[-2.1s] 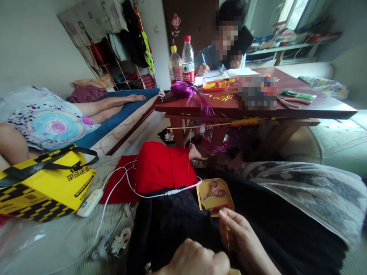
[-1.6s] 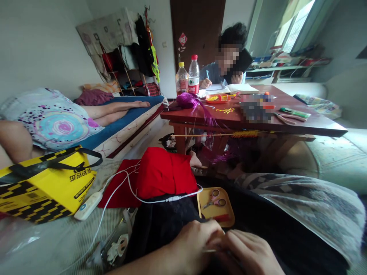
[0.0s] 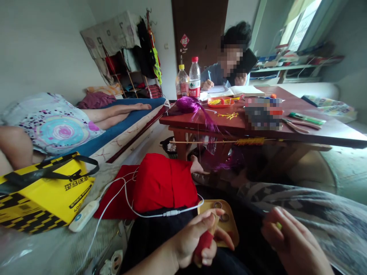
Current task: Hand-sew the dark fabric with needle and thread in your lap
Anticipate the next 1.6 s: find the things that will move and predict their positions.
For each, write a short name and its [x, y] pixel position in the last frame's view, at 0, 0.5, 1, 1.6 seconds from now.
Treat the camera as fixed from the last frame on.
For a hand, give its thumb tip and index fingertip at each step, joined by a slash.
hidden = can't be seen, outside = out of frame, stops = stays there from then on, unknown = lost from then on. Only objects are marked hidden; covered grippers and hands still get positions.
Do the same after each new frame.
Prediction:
red thread spool: [205, 241] [190, 187] [200, 194] [213, 202]
green-handled needle tool: [278, 226] hidden hidden [221, 198]
left hand: [213, 212]/[224, 215] [183, 176]/[190, 179] [225, 239]/[228, 235] [207, 181]/[204, 190]

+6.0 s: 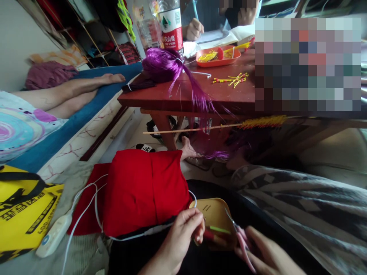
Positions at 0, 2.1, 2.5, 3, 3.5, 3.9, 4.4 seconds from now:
small pink-handled scissors: [241, 240] [213, 207] stops

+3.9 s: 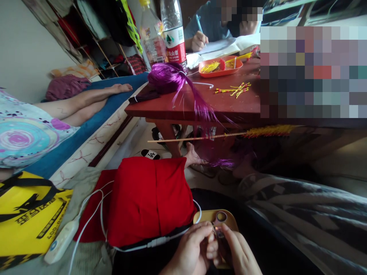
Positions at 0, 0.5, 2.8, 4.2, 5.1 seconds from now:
small yellow thread-wrapped piece: [214, 226] [214, 226] [214, 228] hidden [203, 220]
left hand: [214, 226]/[210, 240] [215, 226]/[211, 240] [203, 221]/[202, 235] [218, 228]/[218, 233] [203, 216]/[199, 226]

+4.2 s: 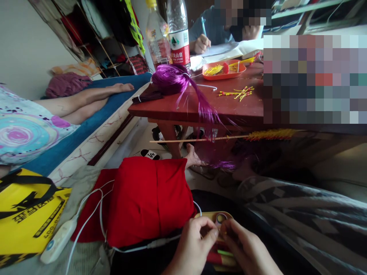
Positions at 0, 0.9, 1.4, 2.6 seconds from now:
left hand: [219, 229]/[219, 234] [205, 217]/[201, 227] [204, 217]/[200, 227] [202, 219]/[199, 226]
right hand: [222, 231]/[223, 239] [221, 257]/[214, 253] [225, 236]/[216, 233] [216, 251]/[215, 249]

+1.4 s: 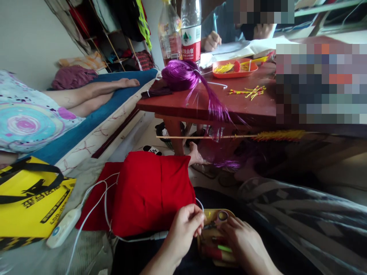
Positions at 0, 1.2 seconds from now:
right hand: [225, 233]/[217, 229] [216, 246]/[216, 244]

